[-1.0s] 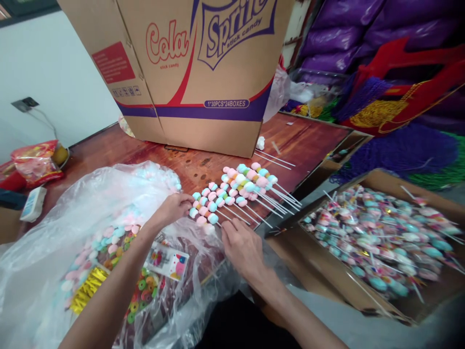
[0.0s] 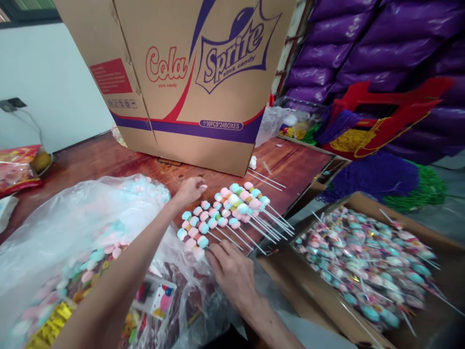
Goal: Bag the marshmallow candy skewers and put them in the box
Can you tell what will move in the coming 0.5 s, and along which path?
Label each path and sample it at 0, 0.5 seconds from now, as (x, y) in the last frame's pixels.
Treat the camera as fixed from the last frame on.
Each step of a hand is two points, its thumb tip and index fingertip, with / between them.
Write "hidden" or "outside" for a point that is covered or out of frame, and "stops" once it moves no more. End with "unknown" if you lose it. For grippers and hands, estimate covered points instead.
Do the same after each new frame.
left hand: (205, 188)/(207, 189) (178, 223)/(182, 225)

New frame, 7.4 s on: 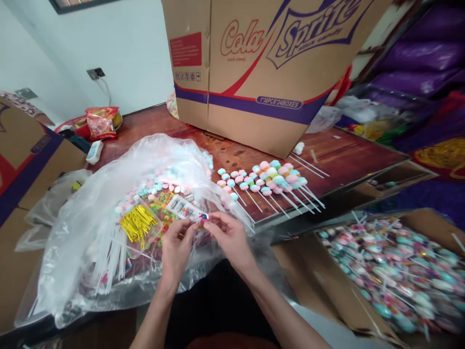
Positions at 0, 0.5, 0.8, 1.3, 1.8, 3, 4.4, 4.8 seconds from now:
mostly blue marshmallow skewer: (227, 178) (227, 178) (227, 178) (227, 178) (228, 178) (231, 224) (231, 230) (232, 230)
clear printed candy wrapper: (195, 222) (198, 230) (201, 226) (213, 225) (204, 216) (198, 212) (202, 215) (201, 215)
left hand: (196, 223)/(192, 222) (194, 225)/(194, 224) (203, 224)/(200, 224) (205, 221)/(204, 221) (192, 209)/(191, 216) stops
right hand: (207, 224)/(207, 222) (209, 224)/(212, 231) (217, 226)/(215, 223) (227, 221)/(226, 233) (236, 191)/(236, 192) (260, 242)/(251, 243) (256, 246)/(252, 250) (257, 245)/(252, 251)

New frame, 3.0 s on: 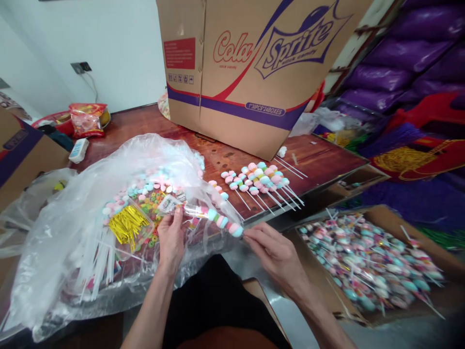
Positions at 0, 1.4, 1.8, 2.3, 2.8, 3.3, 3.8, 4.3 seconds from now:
mostly blue marshmallow skewer: (222, 222) (223, 228) (223, 227) (221, 230) (220, 231) (213, 226) (207, 222) (199, 219)
clear printed candy wrapper: (190, 210) (195, 214) (193, 214) (193, 214) (198, 218) (202, 219) (205, 221) (198, 219)
left hand: (181, 208)/(182, 211) (185, 210)/(185, 212) (184, 209)/(183, 213) (184, 209)/(182, 212) (190, 210)/(189, 213) (197, 211)/(198, 212) (210, 218)/(209, 217) (206, 223)/(207, 222)
right hand: (249, 237)/(241, 238) (245, 241)/(241, 245) (246, 240)/(242, 246) (248, 245)/(238, 243) (244, 239)/(240, 244) (234, 238)/(229, 242) (226, 235)/(218, 234) (218, 245)/(219, 260)

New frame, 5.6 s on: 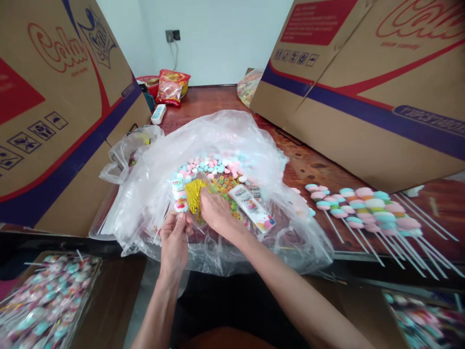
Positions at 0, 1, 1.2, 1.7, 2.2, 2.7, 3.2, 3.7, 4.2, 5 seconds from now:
mostly blue marshmallow skewer: (179, 196) (225, 190) (237, 195) (261, 207) (269, 208) (304, 221) (358, 262) hidden hidden hidden
clear printed candy wrapper: (179, 196) (225, 190) (237, 195) (261, 207) (269, 208) (304, 221) (358, 262) hidden hidden hidden
clear printed candy wrapper: hidden (252, 206) (252, 206) (252, 206) (252, 206) (252, 206) (252, 206) (244, 202) (255, 219) (278, 233)
gold twist tie: hidden (226, 210) (224, 210) (256, 228) (264, 227) (291, 242) (376, 313) hidden hidden hidden
left hand: (186, 213)/(186, 216) (227, 213)/(222, 212) (233, 212)/(226, 219) (259, 224)/(254, 226) (275, 229)/(261, 229) (290, 227)/(288, 233) (382, 307)/(365, 304) (272, 216)/(269, 210) (282, 224)/(269, 220) (300, 226)/(283, 227)
right hand: (203, 200)/(198, 198) (231, 213)/(227, 215) (237, 216)/(235, 222) (263, 228)/(266, 234) (280, 237)/(262, 230) (306, 246)/(293, 250) (407, 319)/(377, 317) outside/(425, 323) (293, 232)/(289, 230) (334, 244)/(331, 266)

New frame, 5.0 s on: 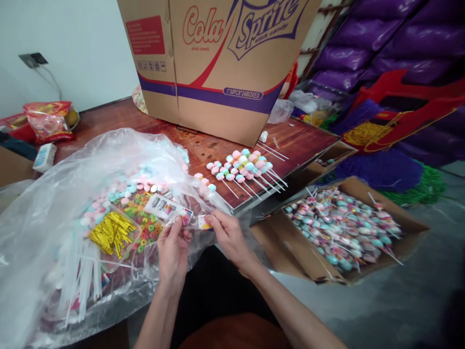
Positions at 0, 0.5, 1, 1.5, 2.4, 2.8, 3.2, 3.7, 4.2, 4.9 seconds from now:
mostly pink marshmallow skewer: (205, 182) (205, 182) (207, 220) (203, 227) (201, 233) (200, 233) (196, 229) (194, 229) (185, 222) (170, 224)
clear printed candy wrapper: (195, 222) (178, 216) (174, 215) (177, 220) (180, 223) (180, 225) (183, 223) (182, 222) (185, 221) (174, 222)
left hand: (183, 216)/(180, 221) (166, 208)/(166, 214) (160, 208)/(162, 215) (159, 213)/(159, 216) (161, 213)/(164, 219) (163, 214)/(166, 218) (178, 216)/(183, 218) (179, 214)/(186, 218) (186, 218)/(192, 221) (174, 228)/(184, 228)
right hand: (208, 215)/(214, 232) (220, 191)/(218, 194) (235, 234)/(229, 238) (231, 240)/(225, 243) (227, 245)/(224, 250) (224, 243)/(222, 249) (221, 240)/(214, 246) (214, 240)/(215, 251) (203, 234)/(198, 242) (187, 249)/(193, 264)

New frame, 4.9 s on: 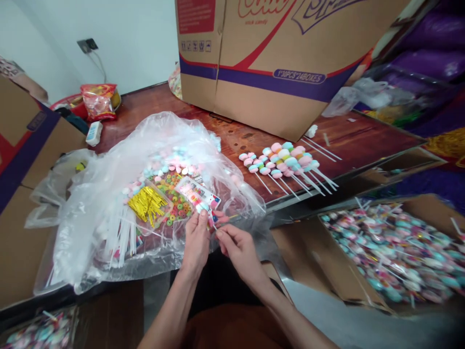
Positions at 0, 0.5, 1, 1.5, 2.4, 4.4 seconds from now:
mostly pink marshmallow skewer: (201, 205) (170, 206) (101, 225) (111, 213) (191, 196) (239, 204)
clear printed candy wrapper: (201, 205) (170, 206) (101, 225) (111, 213) (191, 196) (239, 204)
gold twist tie: hidden hidden hidden (152, 188) (189, 218) (238, 223)
left hand: (207, 209)/(215, 211) (184, 220)/(195, 216) (115, 236)/(121, 240) (119, 228)/(126, 238) (188, 215)/(188, 223) unknown
right hand: (217, 230)/(221, 246) (188, 228)/(193, 241) (150, 203)/(150, 207) (158, 194)/(157, 198) (190, 217)/(196, 221) (244, 220)/(240, 227)

